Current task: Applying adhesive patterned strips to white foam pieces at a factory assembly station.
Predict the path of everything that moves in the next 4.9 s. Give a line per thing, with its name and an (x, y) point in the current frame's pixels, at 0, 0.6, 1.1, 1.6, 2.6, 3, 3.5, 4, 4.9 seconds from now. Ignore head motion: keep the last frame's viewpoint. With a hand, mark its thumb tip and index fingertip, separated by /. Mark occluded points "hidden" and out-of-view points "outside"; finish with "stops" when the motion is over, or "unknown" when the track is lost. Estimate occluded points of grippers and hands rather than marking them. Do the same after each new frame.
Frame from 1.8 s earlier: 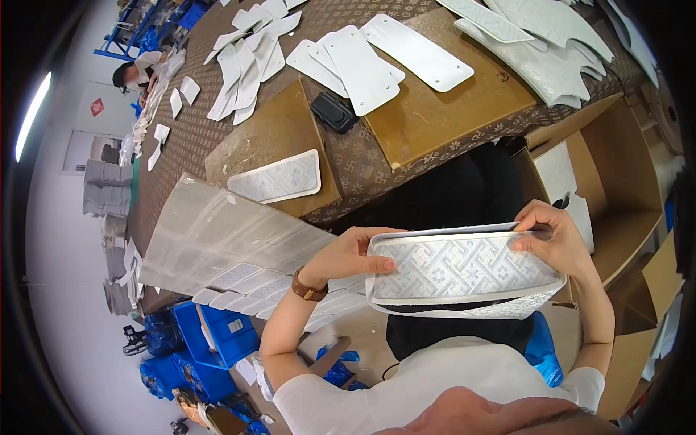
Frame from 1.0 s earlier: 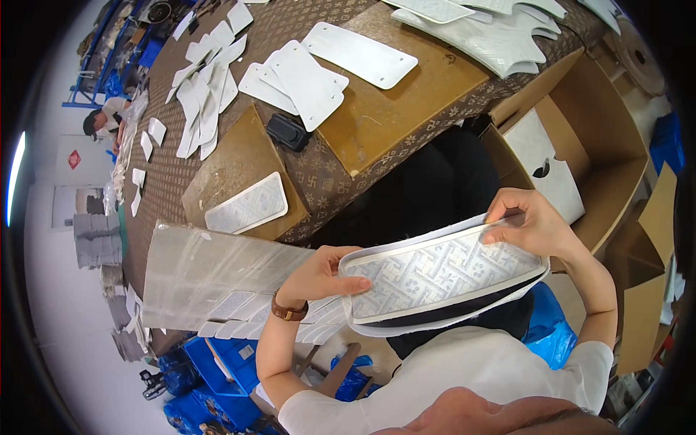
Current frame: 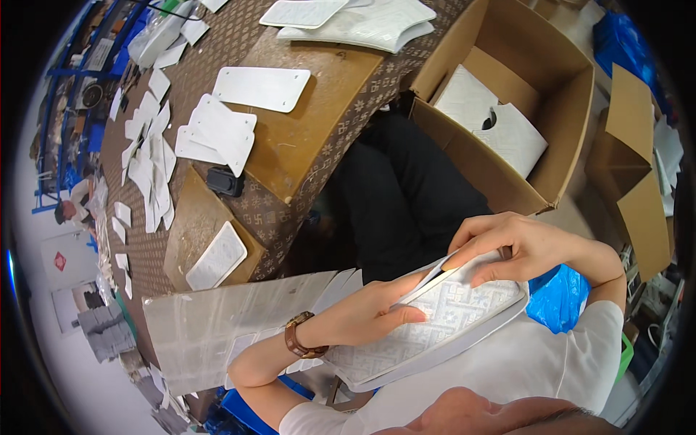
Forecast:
white patterned bag body with base panel: (433, 321) (437, 324) (439, 328) (434, 329) (431, 328) (428, 332) (422, 328) (417, 331) (404, 332)
left hand: (424, 321)/(439, 274) (420, 326)/(439, 269) (425, 335)/(444, 283) (450, 283)/(460, 280) (443, 302)/(450, 310) (442, 309)/(454, 309) (410, 316)/(415, 323) (395, 324)/(393, 336) (370, 334)/(372, 345)
right hand: (476, 290)/(453, 270) (488, 281)/(470, 256) (494, 298)/(480, 272) (485, 269)/(485, 276) (481, 290)/(488, 284) (477, 284)/(487, 279) (457, 290)/(470, 275) (430, 304)/(440, 292) (394, 320)/(399, 307)

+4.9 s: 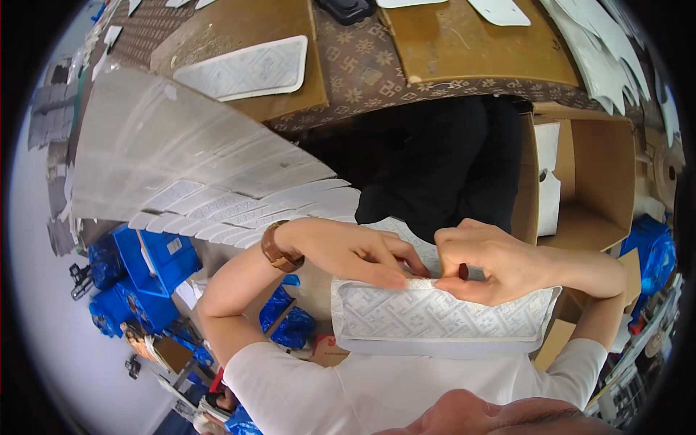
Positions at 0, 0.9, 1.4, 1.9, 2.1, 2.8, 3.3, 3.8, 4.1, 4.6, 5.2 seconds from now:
white patterned bag body with base panel: (443, 312) (442, 295) (450, 292) (467, 286) (478, 276) (480, 290) (480, 294) (479, 297) (477, 299) (473, 299) (469, 301)
left hand: (400, 291)/(381, 299) (376, 286)/(380, 268) (383, 272)/(382, 257) (391, 262)/(380, 241) (384, 249)/(371, 227) (506, 271)/(528, 243) (490, 275)/(517, 251) (487, 280)/(515, 256) (486, 285)/(515, 263) (481, 288)/(508, 264) (478, 288)/(503, 262)
right hand: (441, 294)/(459, 286) (424, 266)/(434, 263) (399, 256)/(425, 251) (486, 260)/(501, 256) (544, 250)/(549, 244) (532, 266)/(535, 252) (521, 268)/(521, 264) (521, 269)/(515, 260) (518, 268)/(509, 264) (515, 268)/(511, 272) (511, 266)/(507, 272)

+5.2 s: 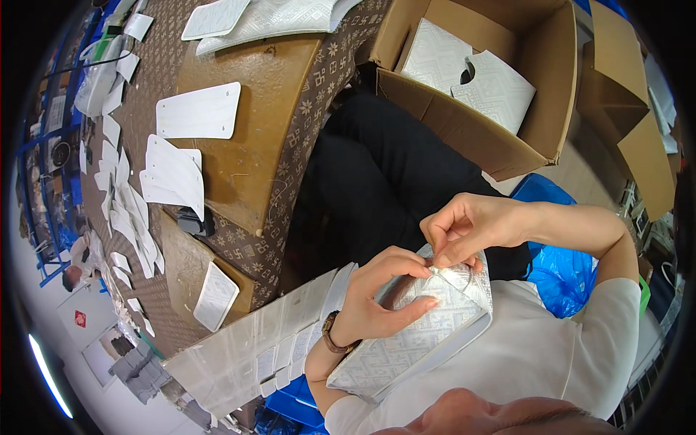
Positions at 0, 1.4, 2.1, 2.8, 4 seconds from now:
white patterned bag body with base panel: (413, 334) (413, 300) (416, 299) (400, 303) (413, 291)
left hand: (432, 305)/(426, 274) (421, 284)/(414, 264) (422, 286)/(416, 266) (396, 283)/(381, 267) (391, 298)/(393, 259)
right hand: (440, 267)/(449, 268) (425, 251)/(433, 250) (432, 256)/(435, 254) (399, 251)/(393, 250) (408, 247)/(402, 242)

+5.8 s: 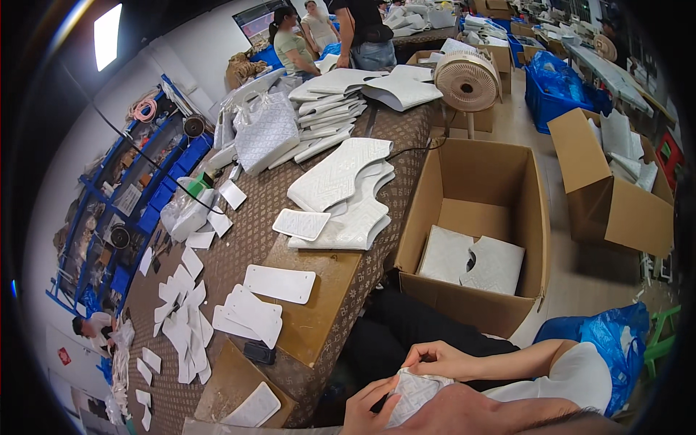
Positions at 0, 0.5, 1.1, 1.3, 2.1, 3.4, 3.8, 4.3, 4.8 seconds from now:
white patterned bag body with base panel: (413, 397) (413, 397) (408, 400) (408, 399) (412, 395) (404, 428) stops
left hand: (396, 403)/(400, 378) (398, 401)/(401, 380) (399, 394)/(396, 378) (398, 396)/(396, 378) (396, 398)/(396, 379) (407, 387)/(413, 379) (408, 384)/(409, 382) stops

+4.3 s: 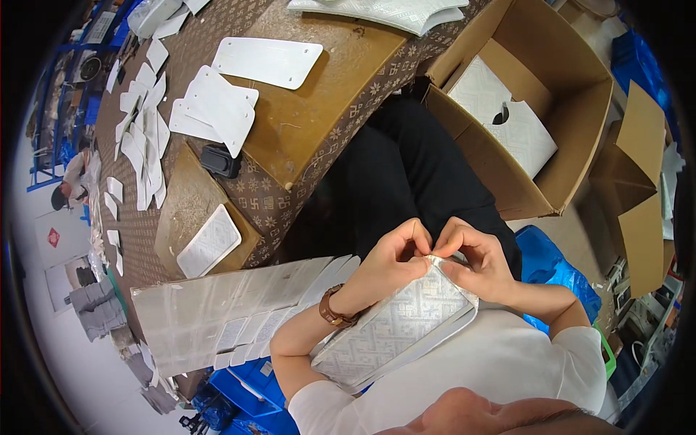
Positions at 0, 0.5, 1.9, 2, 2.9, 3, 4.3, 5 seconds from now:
white patterned bag body with base panel: (398, 323) (399, 323) (397, 317) (394, 319) (409, 237) (409, 244) (448, 260) (447, 245)
left hand: (429, 266)/(425, 256) (430, 266)/(424, 253) (425, 259)/(423, 245) (429, 259)/(426, 247) (315, 274)/(309, 238) (315, 272)/(304, 236) (368, 237)/(351, 209) (365, 239)/(350, 203)

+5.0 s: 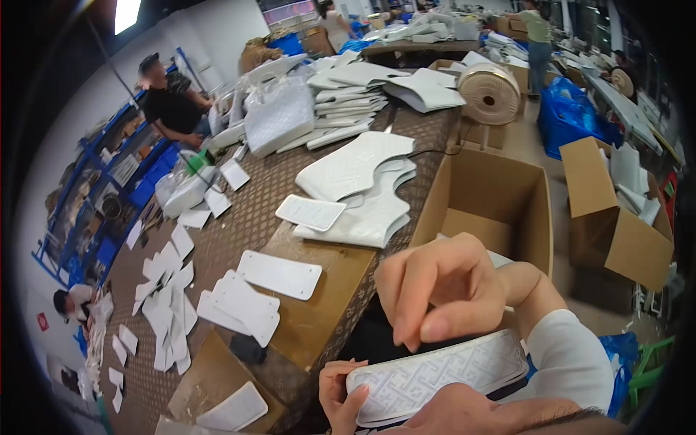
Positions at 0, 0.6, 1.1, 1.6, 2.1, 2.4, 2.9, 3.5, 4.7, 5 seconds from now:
right hand: (423, 331)/(404, 332) (441, 375)/(399, 387) (582, 312)/(541, 353) (594, 300)/(566, 330) (603, 303)/(584, 321) (594, 325)/(576, 338) (593, 347)/(573, 358) (419, 350)/(412, 341) (394, 361)/(401, 354) (395, 368)/(400, 365)

